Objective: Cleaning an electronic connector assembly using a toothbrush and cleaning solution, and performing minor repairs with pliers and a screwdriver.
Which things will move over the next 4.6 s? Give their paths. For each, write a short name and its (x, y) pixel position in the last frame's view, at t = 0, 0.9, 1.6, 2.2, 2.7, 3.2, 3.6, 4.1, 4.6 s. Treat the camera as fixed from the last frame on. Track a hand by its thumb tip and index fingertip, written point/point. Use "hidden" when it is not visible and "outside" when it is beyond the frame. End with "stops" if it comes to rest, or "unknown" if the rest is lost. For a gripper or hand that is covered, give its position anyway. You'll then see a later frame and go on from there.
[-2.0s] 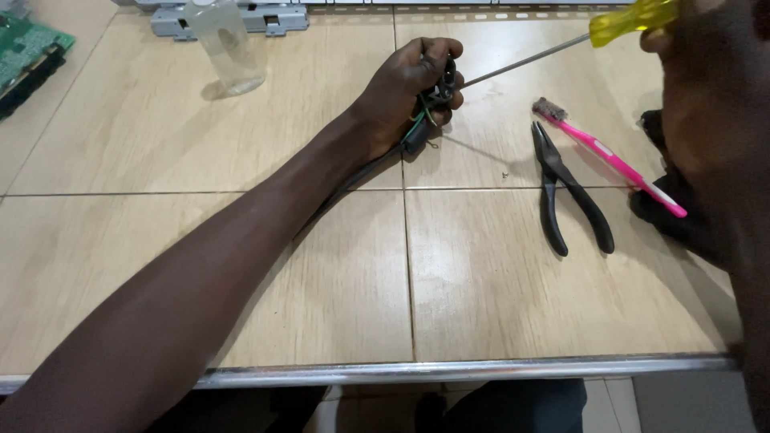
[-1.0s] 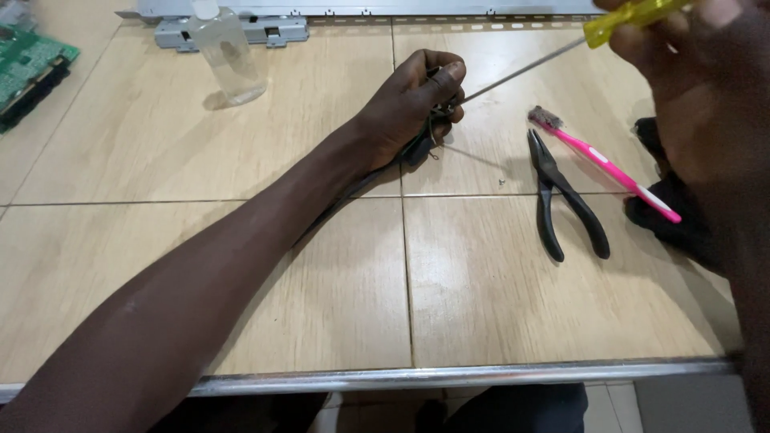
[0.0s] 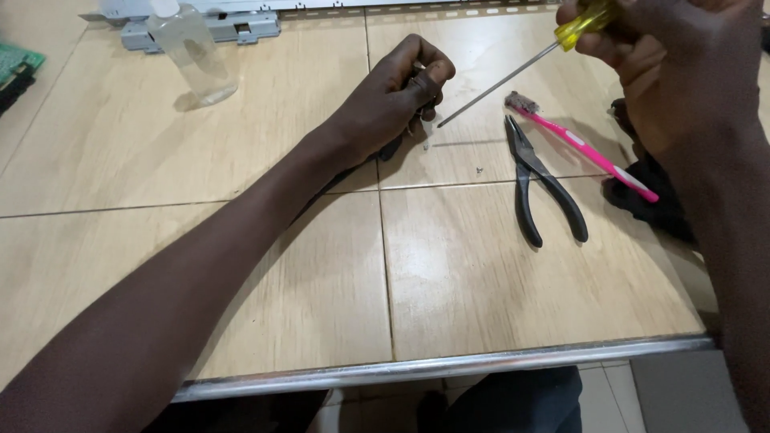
yellow-handled screwdriver: (561, 41) (580, 81) (572, 76) stops
black power connector with cable: (407, 130) (426, 101) (460, 120) (464, 110) (452, 137) (422, 174) (412, 188) (402, 185) (396, 187)
small metal bracket: hidden (435, 72) (458, 91) (462, 89) (432, 64) (435, 52) (429, 51) (430, 43) (410, 68)
left hand: (444, 68)/(440, 80) (430, 95)/(463, 64) (472, 98)/(485, 87) (470, 72)/(473, 73) (419, 49)/(440, 29) (428, 56)/(441, 4) (433, 52)/(439, 8) (420, 47)/outside (400, 58)/(415, 33)
right hand: (602, 11)/outside (588, 92)/(609, 76) (477, 124)/(485, 81) (488, 103)/(489, 81) (469, 149)/(474, 111) (445, 188)/(447, 164) (441, 203)/(435, 195) (436, 198)/(434, 161) (372, 174)/(384, 189)

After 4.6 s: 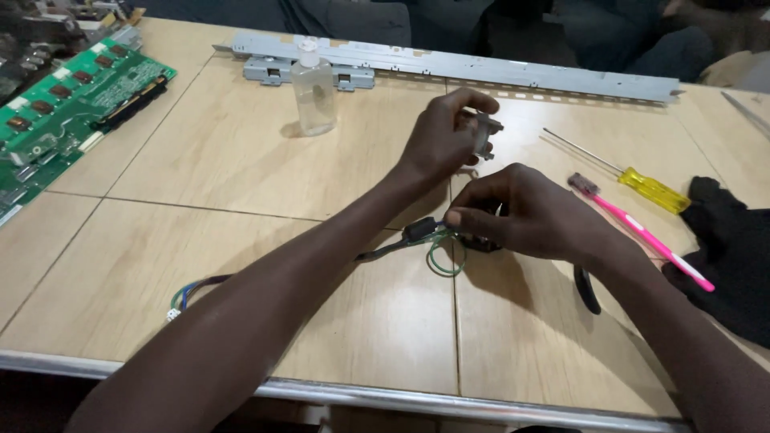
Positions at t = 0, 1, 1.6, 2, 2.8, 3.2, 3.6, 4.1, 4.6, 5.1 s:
black power connector with cable: (467, 235) (487, 233) (487, 233) (473, 237) (495, 247) (495, 247) (495, 247) (495, 247) (495, 247) (484, 214)
small metal bracket: (485, 136) hidden (466, 160) stops
pink toothbrush: (641, 232) (641, 232) (641, 232) (641, 232) (653, 181) (700, 393) outside outside outside (685, 414)
left hand: (480, 127)/(497, 110) (478, 170)/(510, 151) (519, 184)/(517, 157) (482, 253)/(494, 217) (533, 212)/(518, 184) (680, 373)/(713, 322) (613, 327)/(664, 344) outside/(766, 414) (544, 161)/(506, 187) (492, 229)/(501, 209)
right hand: (448, 220)/(452, 234) (504, 174)/(497, 176) (604, 114)/(601, 120) (620, 116)/(617, 124) (636, 197)/(640, 188) (684, 396)/(680, 385) outside/(680, 421) outside outside outside/(701, 408)

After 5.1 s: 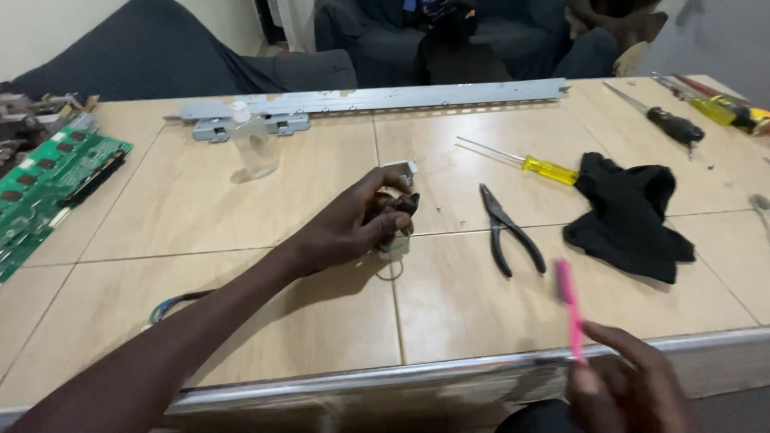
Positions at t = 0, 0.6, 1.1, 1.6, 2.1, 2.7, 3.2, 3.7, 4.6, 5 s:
black power connector with cable: (395, 207) (398, 215) (412, 218) (404, 222) (411, 225) (424, 240) (415, 240) (403, 233) (392, 204) (389, 206)
pink toothbrush: (575, 331) (429, 247) (430, 229) (450, 257) (446, 227) (471, 216) (476, 206) (450, 241) (492, 226) (513, 231)
left hand: (406, 218)/(411, 201) (404, 222)/(414, 225) (416, 228)/(407, 235) (408, 232)/(422, 217) (415, 240)/(427, 218) (400, 251)/(421, 221) (404, 235)/(441, 228) (403, 219)/(440, 214) (387, 193)/(424, 190) (385, 194)/(423, 194)
right hand: (585, 369)/(596, 327) (446, 279)/(433, 247) (442, 264)/(431, 238) (476, 287)/(462, 253) (461, 262)/(450, 235) (449, 239)/(444, 243) (448, 228)/(454, 240) (472, 253)/(467, 246) (512, 236)/(504, 226) (528, 245)/(526, 232)

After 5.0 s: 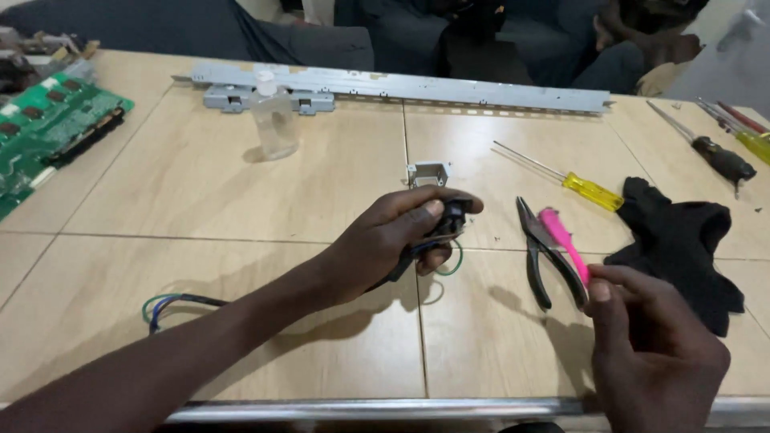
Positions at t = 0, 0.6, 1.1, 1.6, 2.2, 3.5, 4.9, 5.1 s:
black power connector with cable: (446, 223) (453, 236) (445, 251) (451, 228) (447, 219) (449, 212) (453, 226) (458, 227)
pink toothbrush: (580, 267) (539, 237) (506, 270) (556, 256) (469, 255) (505, 241) (528, 259) (505, 261)
left hand: (442, 207)/(482, 211) (453, 220)/(476, 229) (453, 219)/(480, 233) (447, 215)/(481, 222) (458, 218)/(475, 203) (442, 199)/(470, 198) (461, 226)/(471, 213) (468, 238)/(475, 214)
right hand: (592, 283)/(592, 268) (548, 265)/(543, 254) (533, 284)/(523, 270) (570, 274)/(568, 260) (473, 293)/(470, 263) (495, 279)/(497, 259) (558, 271)/(546, 249) (522, 272)/(504, 249)

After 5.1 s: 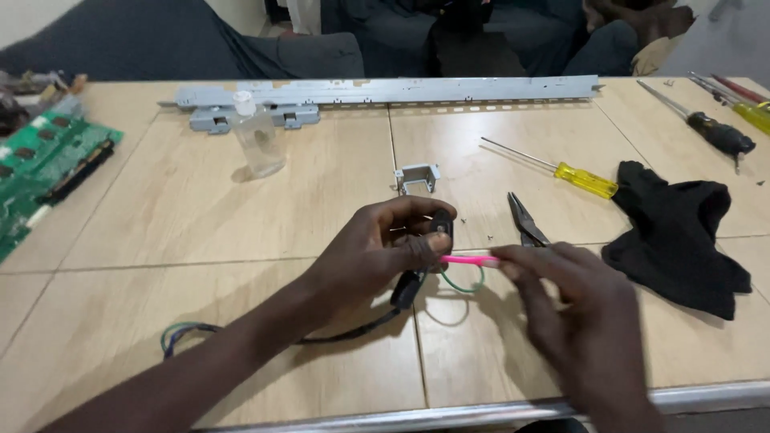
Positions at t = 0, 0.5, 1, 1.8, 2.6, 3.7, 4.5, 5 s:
black power connector with cable: (439, 231) (432, 218) (422, 222) (432, 242) (417, 238) (420, 257) (424, 274) (428, 254)
pink toothbrush: (491, 261) (600, 238) (507, 230) (465, 242) (467, 291) (504, 293) (555, 282) (608, 319)
left hand: (448, 241)/(457, 216) (425, 218)/(449, 198) (411, 225)/(437, 199) (429, 250)/(431, 252) (438, 254)/(423, 249) (445, 274)/(438, 268) (451, 290)/(436, 289) (448, 279)/(433, 276)
right hand: (509, 270)/(489, 248) (644, 274)/(622, 255) (491, 272)/(471, 265) (460, 275)/(459, 259) (499, 366)/(487, 293) (533, 325)/(526, 294) (589, 302)/(578, 279) (636, 347)/(626, 319)

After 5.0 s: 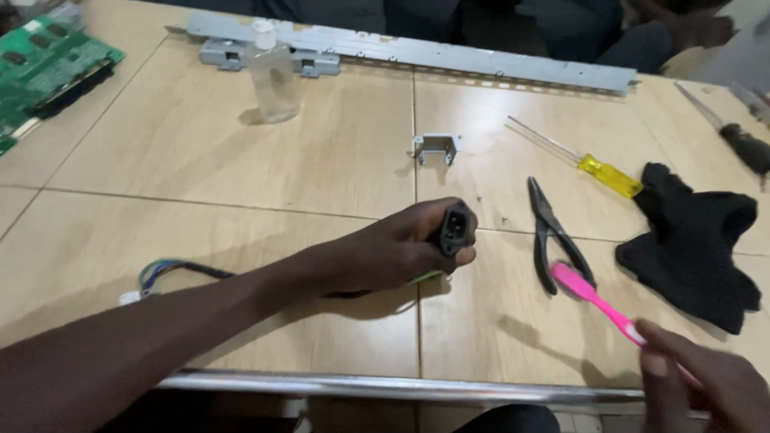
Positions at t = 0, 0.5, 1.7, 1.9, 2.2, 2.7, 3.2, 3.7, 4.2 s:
black power connector with cable: (454, 227) (454, 226) (298, 39) (366, 86) (438, 211) (475, 228) (451, 193) (441, 181) (439, 177)
pink toothbrush: (620, 319) (569, 294) (629, 248) (638, 242) (649, 257) (648, 265) (667, 294) stops
left hand: (472, 257)/(455, 251) (469, 255)/(454, 252) (335, 83)/(316, 22) (401, 106)/(386, 83) (454, 225)/(437, 198) (490, 249)/(497, 219) (461, 223)/(462, 194) (448, 208)/(453, 177) (444, 208)/(452, 176)
right hand: (642, 350)/(634, 322) (600, 321)/(595, 293) unknown

